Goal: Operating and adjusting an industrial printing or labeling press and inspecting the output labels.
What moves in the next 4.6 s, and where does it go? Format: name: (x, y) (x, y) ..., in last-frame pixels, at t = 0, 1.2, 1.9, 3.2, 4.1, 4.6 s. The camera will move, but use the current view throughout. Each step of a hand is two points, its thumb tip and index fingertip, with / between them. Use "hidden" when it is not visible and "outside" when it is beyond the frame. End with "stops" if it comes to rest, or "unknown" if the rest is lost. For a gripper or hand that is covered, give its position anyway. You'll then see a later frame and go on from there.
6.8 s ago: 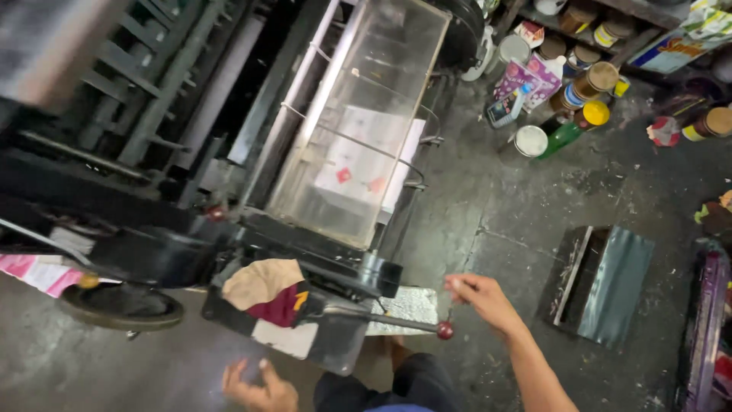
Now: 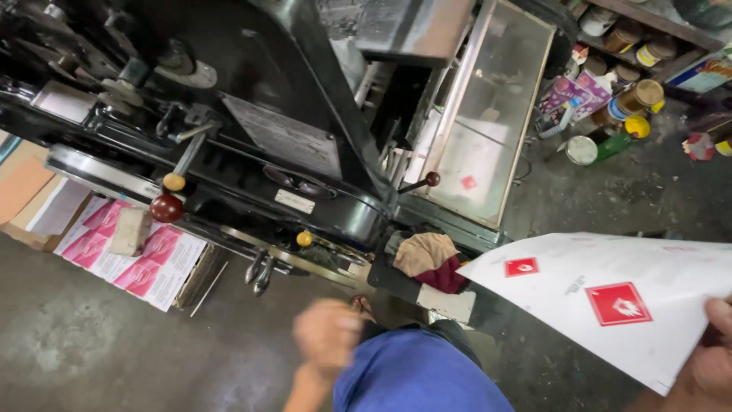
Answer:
white label sheet with red hazard diamonds: hidden (598, 230) (587, 243) (542, 231) (545, 224) (547, 225)
left hand: (347, 321)/(351, 321) (474, 232)/(462, 197) (486, 255)/(480, 214) (458, 235)/(447, 201) (460, 238)/(451, 209) (454, 233)/(448, 213)

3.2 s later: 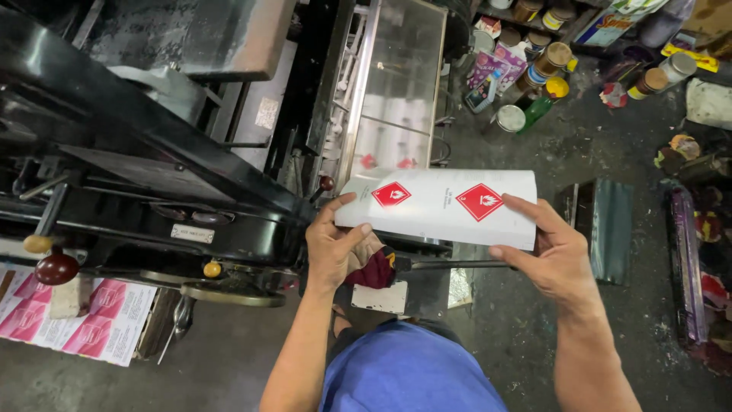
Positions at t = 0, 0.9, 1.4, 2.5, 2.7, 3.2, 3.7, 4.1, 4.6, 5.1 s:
white label sheet with red hazard diamonds: (440, 206) (444, 198) (446, 199) (458, 204) (459, 204) (459, 203) (450, 199) (448, 200) (444, 204) (441, 219)
left hand: (369, 227)/(354, 195) (373, 229)/(361, 202) (368, 225)/(359, 207) (369, 227)/(360, 206) (371, 229)/(363, 206) (372, 230)/(367, 210) (362, 229)/(357, 207) (361, 232)/(356, 208) (363, 237)/(358, 212) (378, 247)/(373, 225)
right hand: (494, 252)/(504, 198) (504, 237)/(509, 199) (506, 236)/(512, 200) (520, 239)/(530, 203) (521, 241)/(530, 206) (520, 241)/(529, 207) (513, 243)/(521, 204) (511, 245)/(519, 204) (526, 232)/(527, 203) (533, 241)/(528, 220)

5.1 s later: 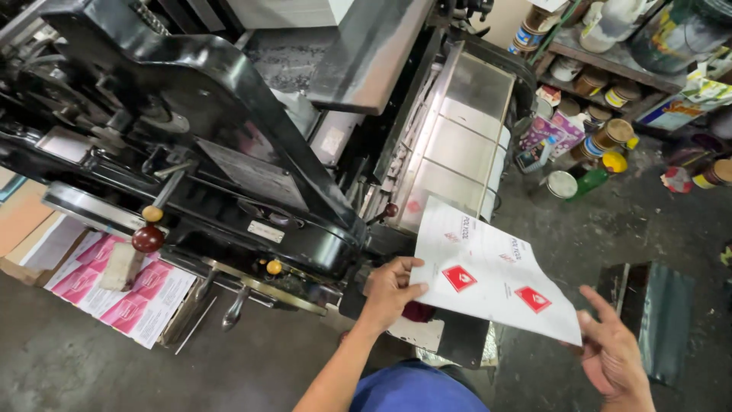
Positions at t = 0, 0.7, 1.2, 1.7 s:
white label sheet with red hazard diamonds: (489, 272) (537, 271) (529, 272) (654, 265)
left hand: (424, 286)/(423, 264) (433, 301)/(426, 253) (439, 303)/(439, 286) (443, 303)/(445, 298)
right hand: (583, 315)/(578, 293) (602, 317)/(612, 286) (585, 330)/(582, 311) (678, 341)/(685, 322)

